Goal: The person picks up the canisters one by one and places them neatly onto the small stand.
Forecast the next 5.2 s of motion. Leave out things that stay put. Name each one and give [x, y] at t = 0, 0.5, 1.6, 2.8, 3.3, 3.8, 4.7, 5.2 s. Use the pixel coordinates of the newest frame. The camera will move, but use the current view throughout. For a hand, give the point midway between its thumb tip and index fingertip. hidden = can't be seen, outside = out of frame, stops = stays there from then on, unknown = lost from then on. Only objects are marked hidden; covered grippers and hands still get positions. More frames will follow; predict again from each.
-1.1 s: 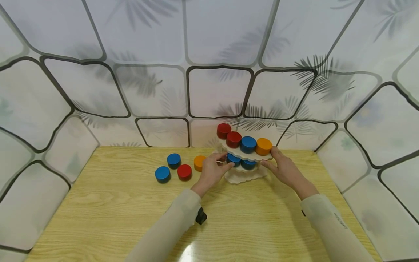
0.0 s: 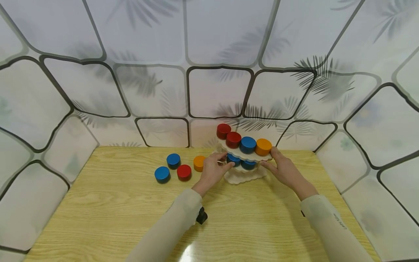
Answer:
left hand: [231, 158] [231, 159] [216, 160] [193, 163] [190, 164] [189, 167] [189, 172] [191, 169]

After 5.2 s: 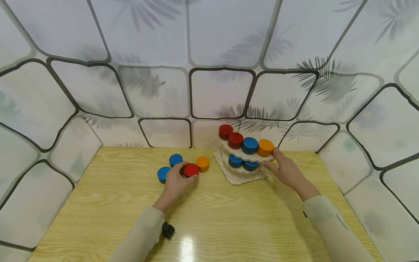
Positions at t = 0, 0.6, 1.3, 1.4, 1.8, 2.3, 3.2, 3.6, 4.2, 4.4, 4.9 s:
red round canister: [191, 170] [199, 164] [209, 158] [210, 158] [215, 156] [218, 155] [221, 154] stops
left hand: [193, 169] [202, 163] [211, 156] [212, 156] [217, 154] [220, 152] [223, 152] stops

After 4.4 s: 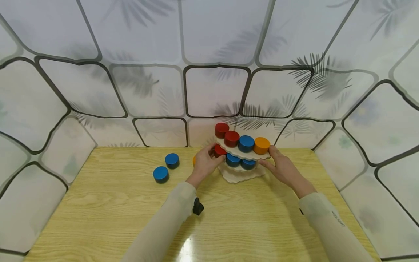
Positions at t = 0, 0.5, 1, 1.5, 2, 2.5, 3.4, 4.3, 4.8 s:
left hand: [222, 149] [221, 148] [222, 149] [222, 149] [222, 149] [221, 149] [207, 152] [199, 155] [200, 157]

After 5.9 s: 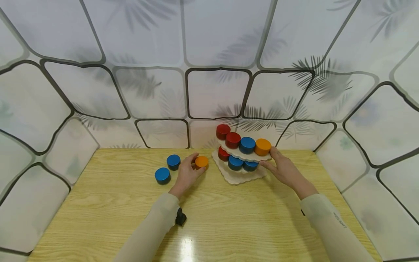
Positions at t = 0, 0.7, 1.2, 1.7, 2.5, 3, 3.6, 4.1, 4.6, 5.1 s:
orange round canister: [202, 163] [202, 163] [204, 165] [216, 171] [230, 178] [232, 178] [236, 178] [239, 178] stops
left hand: [202, 160] [203, 162] [205, 165] [216, 170] [230, 177] [233, 177] [235, 177] stops

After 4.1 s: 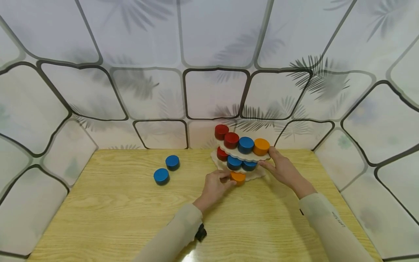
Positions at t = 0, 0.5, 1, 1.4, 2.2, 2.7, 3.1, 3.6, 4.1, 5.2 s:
left hand: [234, 178] [235, 176] [236, 177] [236, 177] [212, 169] [189, 165] [175, 165] [163, 168] [162, 169] [161, 172]

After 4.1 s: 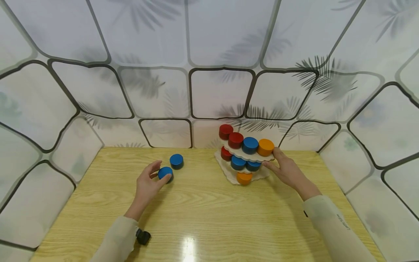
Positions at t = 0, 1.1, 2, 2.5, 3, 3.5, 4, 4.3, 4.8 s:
blue round canister: [166, 174] [165, 174] [167, 174] [176, 172] [191, 172] [206, 171] [218, 175] [223, 175] [226, 175]
left hand: [166, 167] [165, 171] [167, 171] [177, 170] [192, 170] [206, 169] [220, 173] [224, 173] [227, 173]

